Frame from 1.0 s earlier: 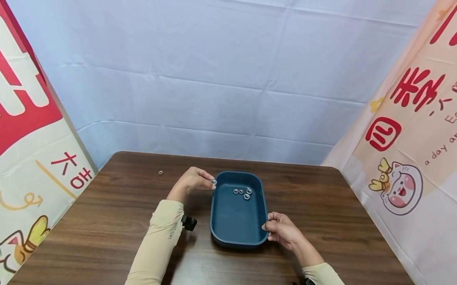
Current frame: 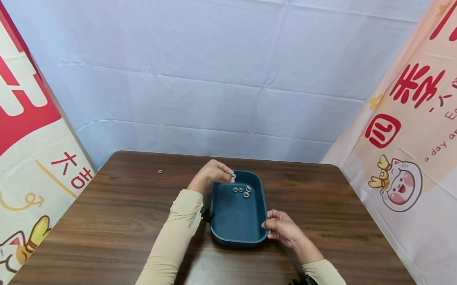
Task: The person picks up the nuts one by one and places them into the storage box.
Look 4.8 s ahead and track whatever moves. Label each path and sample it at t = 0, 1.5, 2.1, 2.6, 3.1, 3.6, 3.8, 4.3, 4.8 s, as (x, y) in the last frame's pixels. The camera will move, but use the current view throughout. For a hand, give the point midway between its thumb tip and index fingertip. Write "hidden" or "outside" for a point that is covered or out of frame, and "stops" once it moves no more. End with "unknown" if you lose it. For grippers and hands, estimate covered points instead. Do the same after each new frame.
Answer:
silver hex nut: (233, 176) (238, 193) hidden hidden hidden hidden hidden (236, 194) (236, 194)
left hand: (239, 178) (239, 187) (239, 190) (245, 193) (250, 197) (248, 195) (246, 189) (238, 189) (225, 186)

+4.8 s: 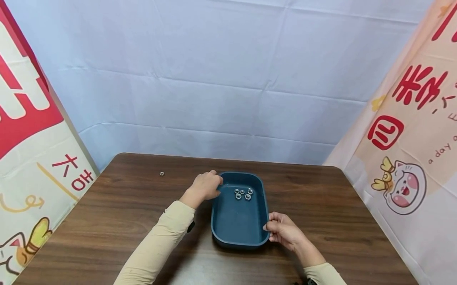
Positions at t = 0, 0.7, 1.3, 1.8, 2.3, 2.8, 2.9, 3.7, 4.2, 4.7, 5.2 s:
left hand: (227, 188) (212, 185) (195, 184) (187, 184) (177, 180) (173, 175) (172, 174) (167, 172) (168, 174) stops

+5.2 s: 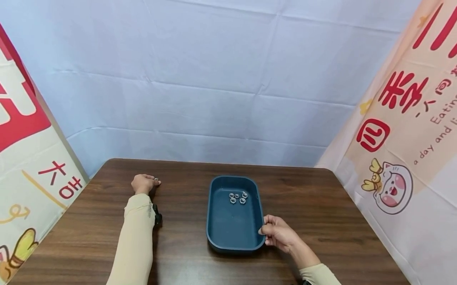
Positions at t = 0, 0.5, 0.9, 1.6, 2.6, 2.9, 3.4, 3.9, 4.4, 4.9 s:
silver hex nut: (156, 180) hidden hidden (161, 180) (173, 181) (181, 180) (190, 182) (197, 186) (207, 187) (218, 185)
left hand: (163, 180) (163, 180) (160, 180) (166, 181) (180, 181) (187, 181) (196, 184) (202, 188) (212, 189) (223, 187)

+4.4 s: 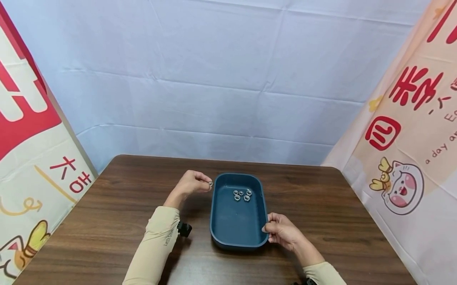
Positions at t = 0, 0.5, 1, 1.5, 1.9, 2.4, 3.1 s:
silver hex nut: (211, 184) (222, 182) (232, 182) (237, 188) (240, 193) (242, 200) (243, 205)
left hand: (216, 186) (227, 184) (236, 184) (243, 188) (245, 192) (247, 200) (248, 205)

